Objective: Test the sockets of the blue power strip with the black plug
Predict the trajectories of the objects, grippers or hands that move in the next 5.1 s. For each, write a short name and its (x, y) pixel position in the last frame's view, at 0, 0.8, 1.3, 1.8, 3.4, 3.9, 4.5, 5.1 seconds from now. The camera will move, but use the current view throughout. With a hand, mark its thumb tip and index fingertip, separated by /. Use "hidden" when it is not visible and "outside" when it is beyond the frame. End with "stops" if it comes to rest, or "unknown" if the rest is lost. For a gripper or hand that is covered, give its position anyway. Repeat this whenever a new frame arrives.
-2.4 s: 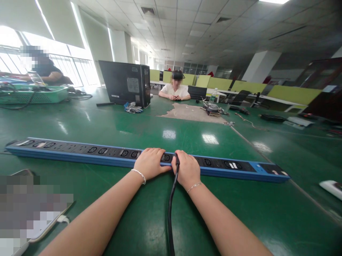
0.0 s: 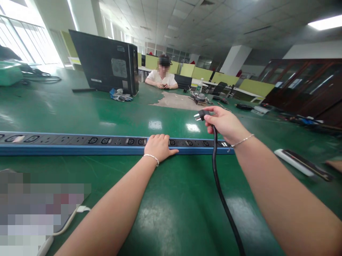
black plug with power cord: (204, 114) (218, 142) (215, 142) (215, 144) (277, 57) (239, 141) (237, 142) (237, 143)
right hand: (204, 117)/(202, 113) (217, 139)/(220, 141) (215, 139)/(219, 142) (215, 141)/(218, 142) (276, 49)/(285, 59) (240, 138)/(242, 141) (237, 139)/(241, 141) (238, 140)/(241, 143)

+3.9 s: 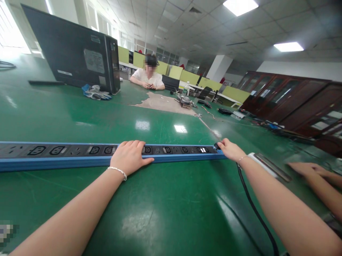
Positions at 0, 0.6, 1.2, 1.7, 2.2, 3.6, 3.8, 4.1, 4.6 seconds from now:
black plug with power cord: (217, 146) (215, 147) (215, 148) (214, 149) (214, 150) (230, 147) (227, 149) (223, 148) (219, 148)
right hand: (218, 143)/(220, 146) (215, 144)/(219, 146) (216, 145)/(220, 147) (214, 146)/(218, 147) (213, 146)/(216, 149) (232, 144)/(232, 152) (227, 147)/(228, 153) (222, 146)/(225, 151) (219, 147)/(222, 151)

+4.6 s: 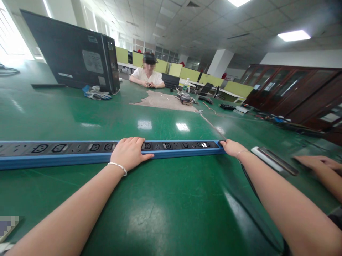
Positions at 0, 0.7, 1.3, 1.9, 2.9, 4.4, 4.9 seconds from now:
black plug with power cord: (221, 143) (221, 143) (221, 142) (228, 140) (217, 142) stops
right hand: (221, 141)/(224, 146) (221, 141)/(223, 145) (220, 141)/(223, 146) (227, 137)/(230, 146) (216, 139)/(220, 146) stops

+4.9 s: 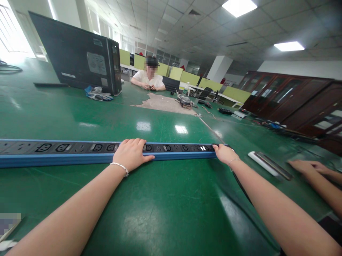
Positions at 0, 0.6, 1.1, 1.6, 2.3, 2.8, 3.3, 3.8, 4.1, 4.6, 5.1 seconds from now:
black plug with power cord: (215, 146) (214, 147) (214, 147) (214, 147) (203, 146) (194, 146) stops

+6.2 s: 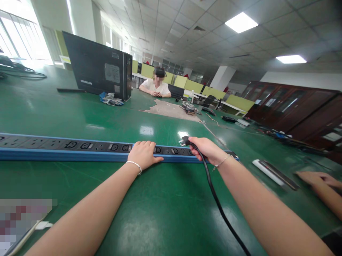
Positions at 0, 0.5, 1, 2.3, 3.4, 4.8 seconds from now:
black plug with power cord: (185, 141) (169, 148) (169, 148) (167, 150) (167, 150) (174, 138)
left hand: (163, 158)/(155, 147) (163, 159)/(155, 147) (163, 159)/(155, 147) (163, 159)/(155, 147) (170, 147)/(166, 149) (180, 129)/(172, 126)
right hand: (188, 140)/(189, 150) (170, 144)/(173, 155) (171, 145)/(173, 155) (166, 147)/(170, 154) (182, 151)/(178, 146) (181, 151)/(177, 146)

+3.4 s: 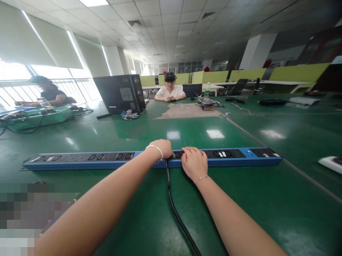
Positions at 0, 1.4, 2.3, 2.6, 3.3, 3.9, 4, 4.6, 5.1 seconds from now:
black plug with power cord: (168, 154) (166, 141) (137, 151) (138, 152) (137, 155) (139, 155) (139, 155) (113, 134) (107, 151)
left hand: (170, 151)/(168, 153) (169, 131)/(164, 129) (138, 149)/(135, 151) (139, 150)/(136, 152) (140, 152)/(138, 151) (140, 152)/(137, 152) (141, 152)/(137, 153) (115, 133)/(112, 133) (108, 150)/(106, 151)
right hand: (185, 153)/(182, 149) (184, 154)/(181, 149) (185, 153)/(182, 149) (185, 154)/(182, 149) (185, 154)/(182, 149) (172, 161)/(169, 154) stops

